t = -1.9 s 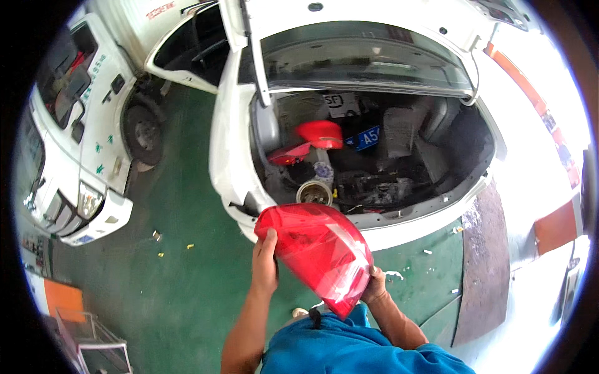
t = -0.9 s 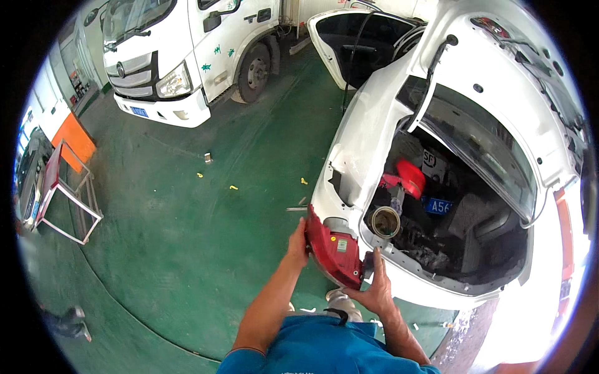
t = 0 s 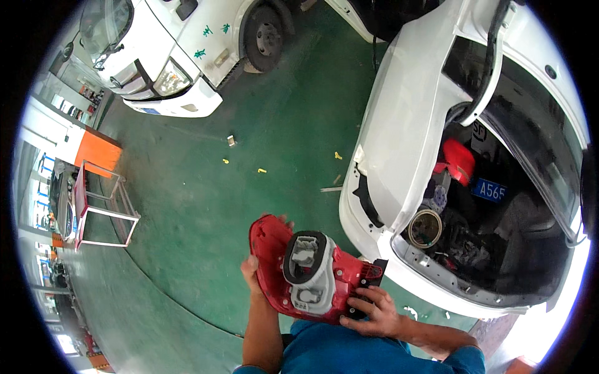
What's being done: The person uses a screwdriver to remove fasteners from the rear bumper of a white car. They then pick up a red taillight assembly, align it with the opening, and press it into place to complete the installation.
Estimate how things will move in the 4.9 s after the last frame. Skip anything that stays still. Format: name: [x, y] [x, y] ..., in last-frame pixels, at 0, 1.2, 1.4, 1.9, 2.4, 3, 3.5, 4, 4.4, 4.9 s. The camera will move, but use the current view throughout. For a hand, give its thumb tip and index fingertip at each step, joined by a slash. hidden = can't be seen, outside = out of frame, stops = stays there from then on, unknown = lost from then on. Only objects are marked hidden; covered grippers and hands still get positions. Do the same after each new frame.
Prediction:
red taillight assembly: [309, 273] [276, 197] [272, 181] [265, 210] [206, 245] [198, 249] [204, 248] [208, 249] [198, 249] [209, 247]
left hand: [253, 257]/[271, 218] [214, 157]/[231, 150] [195, 148]/[215, 138] [213, 151]/[242, 140] [146, 160]/[172, 180] [115, 208]/[153, 217] [119, 212]/[159, 219] [125, 197]/[167, 210] [130, 181]/[157, 196] [154, 175]/[176, 190]
right hand: [352, 321]/[338, 322] [319, 209]/[332, 146] [386, 151]/[349, 121] [257, 310]/[334, 161] [283, 334]/[324, 276] [282, 290]/[317, 229] [282, 285]/[312, 228] [284, 289]/[314, 235] [280, 312]/[306, 252] [275, 321]/[293, 264]

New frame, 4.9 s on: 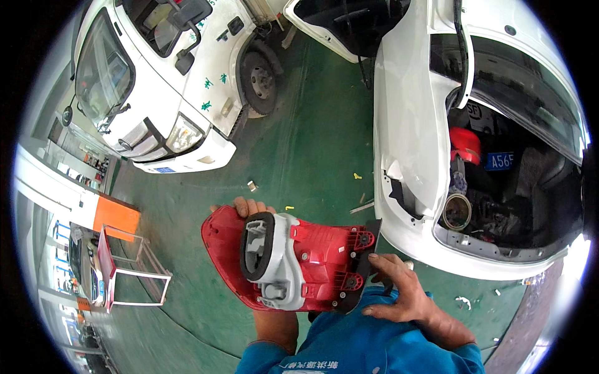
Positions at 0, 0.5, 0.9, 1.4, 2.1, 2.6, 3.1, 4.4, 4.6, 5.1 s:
red taillight assembly: [290, 261] [292, 259] [292, 270] [293, 267] [297, 258] [296, 259] [280, 265] [333, 201] [334, 219] [362, 250]
left hand: [215, 209]/[243, 218] [222, 211]/[251, 217] [210, 226]/[250, 235] [225, 243]/[254, 242] [250, 270]/[274, 249] [218, 287]/[260, 262] [197, 220]/[228, 218] [261, 204]/[271, 195] [273, 215]/[288, 206] [328, 220]/[343, 213]
right hand: [365, 315]/[371, 254] [367, 302]/[373, 246] [360, 300]/[361, 252] [357, 300]/[356, 253] [358, 295]/[356, 248] [360, 295]/[358, 248] [367, 299]/[363, 261] [384, 213]/[379, 204] [370, 260]/[385, 211] [389, 278]/[403, 244]

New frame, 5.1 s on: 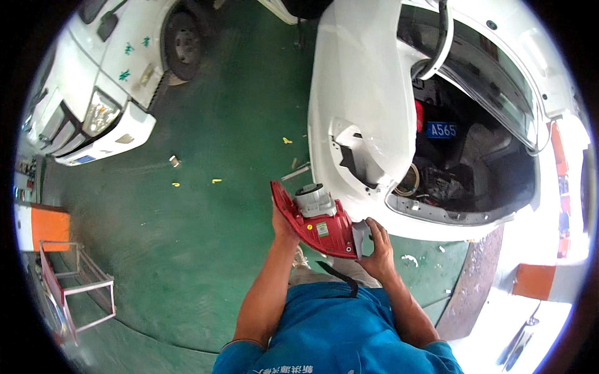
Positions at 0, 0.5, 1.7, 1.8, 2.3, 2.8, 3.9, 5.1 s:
red taillight assembly: [318, 226] [346, 202] [356, 183] [356, 182] [358, 173] [359, 173] [375, 161] [368, 156]
left hand: [274, 195]/[289, 185] [303, 169]/[318, 167] [324, 154]/[336, 159] [325, 153]/[338, 159] [330, 148]/[336, 155] [331, 147]/[330, 151] [344, 142]/[333, 140] [340, 143]/[333, 139]
right hand: [354, 254]/[367, 219] [368, 234]/[389, 202] [379, 221]/[394, 199] [380, 220]/[394, 200] [380, 215]/[392, 199] [377, 217]/[386, 208] [387, 220]/[396, 213] [382, 207]/[390, 196]

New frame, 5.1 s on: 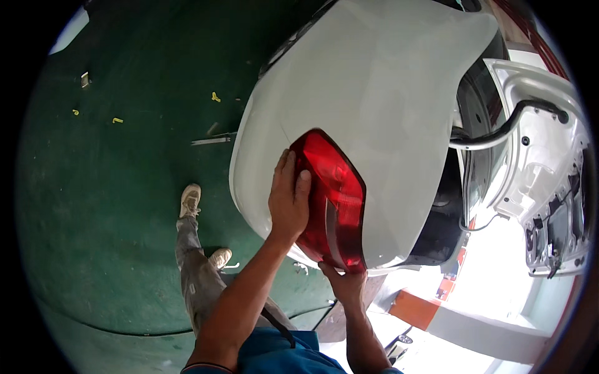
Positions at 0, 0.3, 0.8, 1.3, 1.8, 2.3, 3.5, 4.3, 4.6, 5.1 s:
red taillight assembly: [329, 201] [322, 204] [300, 227] [260, 197] [263, 180] [301, 225] [327, 263] [310, 255] [309, 241] [302, 236]
left hand: [305, 174]/[292, 154] [296, 184]/[286, 162] [291, 192]/[285, 164] [302, 153]/[295, 141] [297, 149]/[296, 127] [332, 147]/[320, 130] unknown
right hand: [320, 267]/[332, 253] [322, 268]/[334, 254] [312, 268]/[331, 251] [283, 282]/[297, 271] [300, 269]/[330, 252] [299, 261]/[319, 249] [309, 267]/[317, 258] [301, 262]/[315, 253] [300, 259]/[328, 246] [308, 261]/[349, 245]

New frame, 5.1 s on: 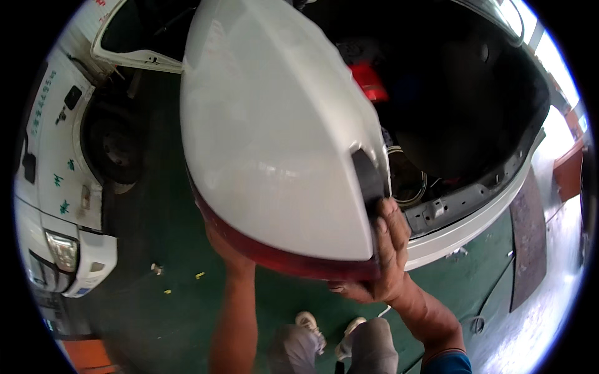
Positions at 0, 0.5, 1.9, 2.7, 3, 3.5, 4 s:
red taillight assembly: [295, 260] [301, 195] [305, 153] [284, 166] [296, 177] [288, 203] [276, 209]
left hand: [243, 211]/[203, 190] [196, 190]/[205, 152] [285, 248]/[222, 204] [306, 253]/[246, 218] [246, 222]/[228, 192] [243, 231]/[238, 213] [241, 251]/[231, 213]
right hand: [331, 288]/[372, 215] [338, 247]/[378, 181] [469, 218]/[478, 157] [432, 231]/[434, 172] [413, 251]/[457, 202] [361, 288]/[381, 242] [338, 286]/[354, 231]

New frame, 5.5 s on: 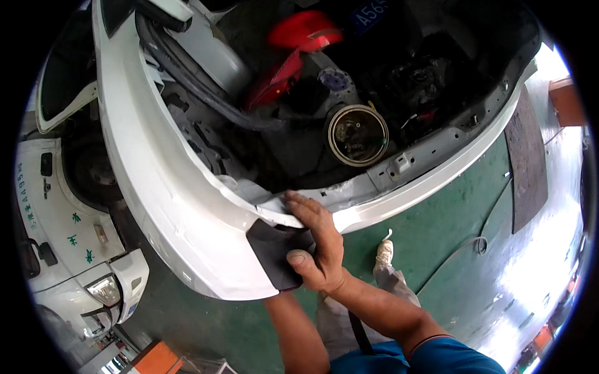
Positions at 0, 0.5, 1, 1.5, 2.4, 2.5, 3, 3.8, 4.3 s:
red taillight assembly: [279, 258] [266, 271] [231, 271] [248, 270] [274, 249] [276, 250] [281, 245] [261, 242] [280, 242]
left hand: [304, 235]/[270, 210] [208, 295]/[208, 250] [191, 289]/[185, 245] [194, 273]/[184, 235] [264, 275]/[270, 234] [265, 273]/[274, 235] [269, 267]/[271, 231] [249, 262]/[260, 224] [266, 266]/[272, 230]
right hand: [285, 256]/[294, 205] [296, 291]/[304, 227] [319, 323]/[314, 298] [292, 263]/[274, 291] [298, 247]/[284, 276] [298, 247]/[288, 277] [311, 280]/[305, 285] [355, 332]/[360, 329] [353, 330]/[358, 326]

